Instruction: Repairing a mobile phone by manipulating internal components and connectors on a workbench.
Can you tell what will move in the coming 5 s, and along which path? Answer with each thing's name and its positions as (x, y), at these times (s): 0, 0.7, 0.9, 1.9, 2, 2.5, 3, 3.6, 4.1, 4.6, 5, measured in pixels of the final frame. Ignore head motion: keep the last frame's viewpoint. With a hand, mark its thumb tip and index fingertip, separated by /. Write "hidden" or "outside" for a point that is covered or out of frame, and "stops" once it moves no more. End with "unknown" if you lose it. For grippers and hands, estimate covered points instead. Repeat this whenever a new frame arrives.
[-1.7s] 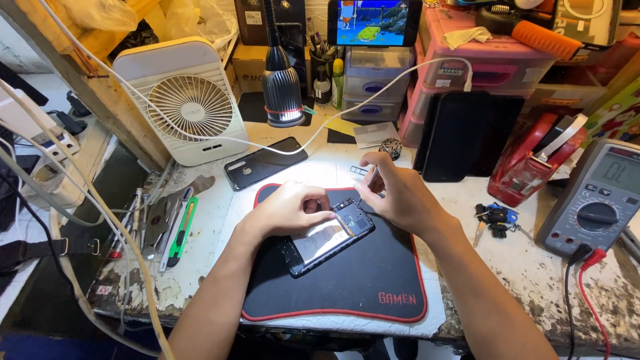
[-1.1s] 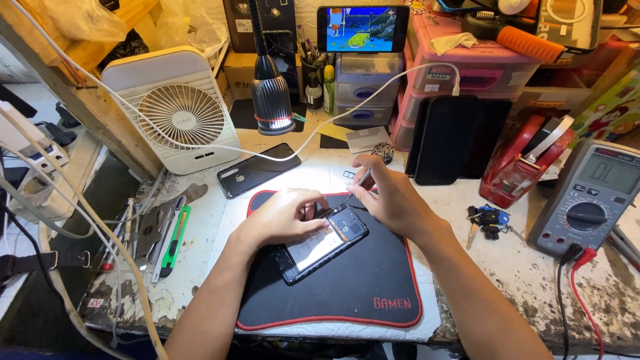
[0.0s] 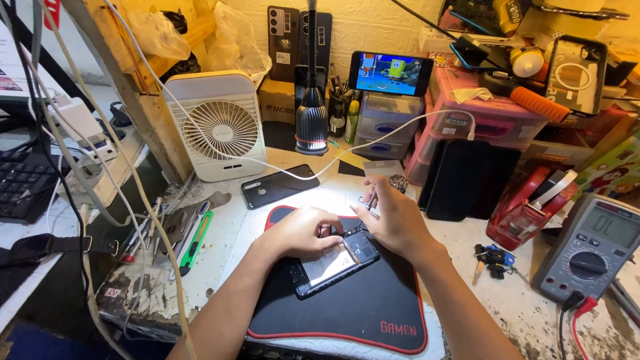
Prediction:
thin metal tweezers: (371, 201) (369, 203) (370, 205) (368, 203) (368, 204) (374, 197) (340, 198) (334, 200) (359, 203) (361, 201) (366, 197)
left hand: (338, 240)/(346, 233) (325, 226)/(344, 220) (327, 225)/(343, 219) (327, 230)/(346, 233) (328, 230)/(347, 232) (298, 197)/(307, 200) (294, 205)/(309, 207) (294, 204)/(308, 209) (325, 216)/(329, 208) (325, 207)/(329, 207) (326, 202)/(329, 203)
right hand: (360, 210)/(364, 183) (360, 206)/(364, 181) (366, 213)/(362, 185) (364, 209)/(362, 183) (363, 208)/(363, 182) (370, 203)/(380, 180) (338, 205)/(346, 193) (332, 206)/(339, 196) (352, 209)/(373, 197) (351, 206)/(373, 194) (357, 205)/(381, 188)

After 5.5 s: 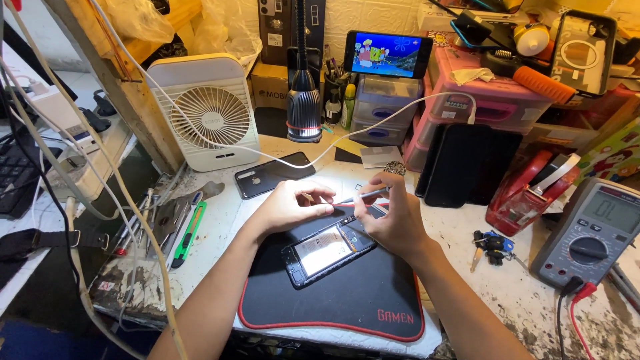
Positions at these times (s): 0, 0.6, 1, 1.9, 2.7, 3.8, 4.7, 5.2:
thin metal tweezers: (362, 197) (360, 203) (351, 201) (344, 196) (339, 187) (336, 191) stops
left hand: (331, 207)/(334, 197) (325, 210)/(330, 214) (326, 215)/(329, 217) (325, 214)/(328, 215) (299, 193)/(303, 196) (312, 200)/(312, 198) stops
right hand: (355, 202)/(373, 183) (352, 215)/(355, 190) (348, 218)/(344, 188) (344, 209)/(337, 187) (336, 193)/(346, 182) (337, 199)/(347, 190) (334, 200)/(343, 189) (333, 200)/(341, 190)

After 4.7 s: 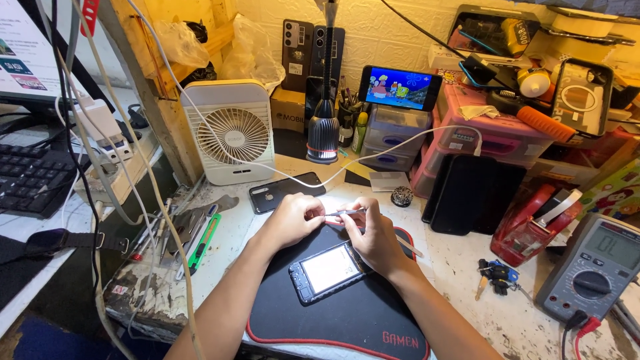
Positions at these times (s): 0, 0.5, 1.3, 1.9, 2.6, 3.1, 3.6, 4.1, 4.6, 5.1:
opened black smartphone with exposed battery: (333, 271) (333, 271) (340, 261) (334, 256) stops
thin metal tweezers: (346, 213) (348, 213) (395, 220) (378, 229) (376, 230) (369, 234) stops
left hand: (322, 218)/(323, 218) (324, 220)/(327, 217) (353, 278)/(341, 247) (354, 267)/(342, 237) stops
right hand: (345, 219)/(355, 209) (344, 219)/(353, 209) (386, 226)/(395, 214) (372, 239)/(374, 217) (370, 240)/(370, 217) (370, 244)/(360, 216) (364, 243)/(359, 213) (365, 238)/(367, 214) (358, 243)/(359, 218) (364, 243)/(361, 221)

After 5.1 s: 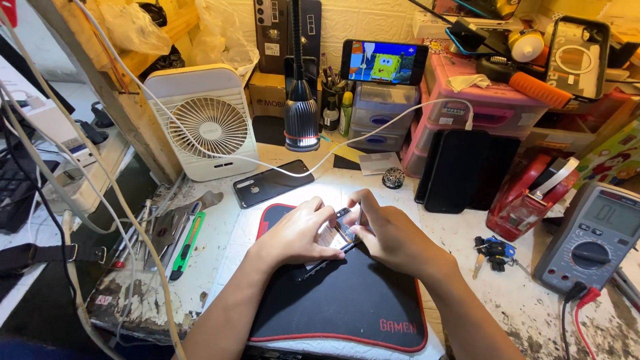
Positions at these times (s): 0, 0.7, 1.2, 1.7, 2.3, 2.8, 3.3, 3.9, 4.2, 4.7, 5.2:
opened black smartphone with exposed battery: (325, 244) (326, 246) (326, 246) (328, 245) (327, 245) (327, 245) (327, 244) (326, 245) (326, 245) (338, 242) (334, 222)
thin metal tweezers: (359, 218) (356, 226) (353, 221) (361, 221) (359, 221) (360, 222) (361, 221) (387, 193) (384, 194) (396, 187) (396, 186)
left hand: (344, 256)/(334, 226) (342, 256)/(346, 245) (342, 255)/(348, 244) (343, 255)/(344, 244) (342, 256)/(342, 243) (341, 256)/(341, 243) (343, 256)/(344, 244) (314, 209)/(320, 207) (317, 211)/(322, 208) (345, 264)/(341, 213) (347, 243)/(336, 191)
right hand: (355, 231)/(350, 209) (358, 236)/(349, 215) (356, 232)/(347, 212) (351, 227)/(357, 208) (355, 232)/(355, 208) (353, 228)/(355, 207) (353, 227)/(357, 210) (378, 194)/(395, 181) (375, 196)/(390, 181) (386, 187)/(405, 176) (388, 186)/(410, 172)

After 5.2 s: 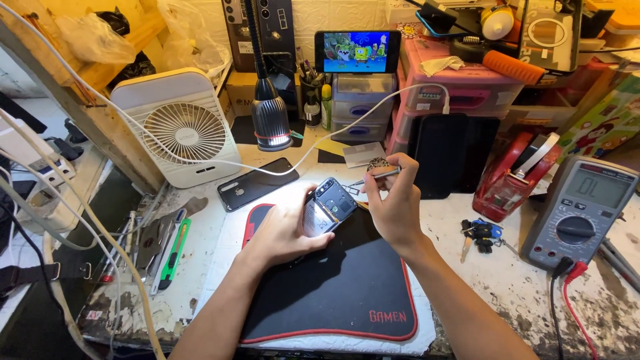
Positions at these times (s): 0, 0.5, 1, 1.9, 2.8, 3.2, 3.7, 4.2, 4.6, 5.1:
opened black smartphone with exposed battery: (318, 217) (313, 215) (314, 216) (319, 213) (309, 255) stops
thin metal tweezers: (375, 176) (371, 193) (371, 252) (375, 256) (359, 190) (324, 191) (320, 186) (313, 188) (311, 192) (322, 197)
left hand: (331, 237)/(317, 185) (328, 221)/(311, 178) (327, 225)/(313, 184) (334, 234)/(314, 179) (295, 226)/(312, 223) (276, 220)/(299, 216) (272, 194)/(283, 198) (269, 197)/(282, 205) (283, 201)/(286, 199) (295, 204)/(298, 201)
right hand: (367, 177)/(387, 161) (368, 182)/(367, 170) (342, 198)/(334, 205) (348, 195)/(347, 215) (353, 189)/(363, 177) (322, 191)/(333, 184) (320, 189)/(333, 180) (316, 190)/(326, 182) (314, 195)/(324, 189) (326, 197)/(341, 191)

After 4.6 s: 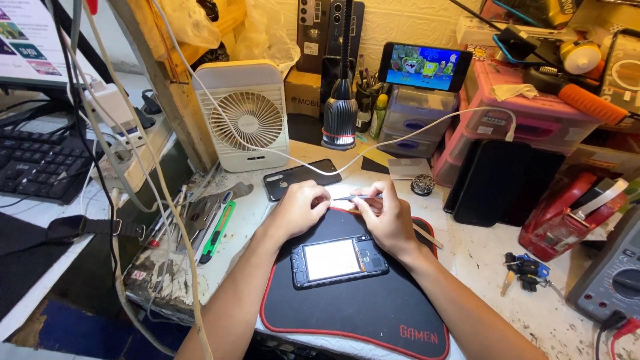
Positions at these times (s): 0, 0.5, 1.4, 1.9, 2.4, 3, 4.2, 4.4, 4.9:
thin metal tweezers: (356, 198) (368, 204) (370, 204) (371, 206) (370, 206) (376, 208) (395, 220) stops
left hand: (326, 202)/(329, 201) (339, 207)/(342, 204) (339, 205)/(339, 206) (340, 207)/(341, 206) (339, 208)/(342, 207) (347, 215)/(349, 213) (356, 242)/(351, 220) stops
right hand: (358, 201)/(369, 197) (372, 205)/(388, 202) (369, 207)/(388, 199) (368, 207)/(384, 199) (369, 207)/(384, 198) (369, 209)/(386, 196) (390, 226)/(389, 202) (390, 227)/(388, 201) (392, 235)/(381, 205)

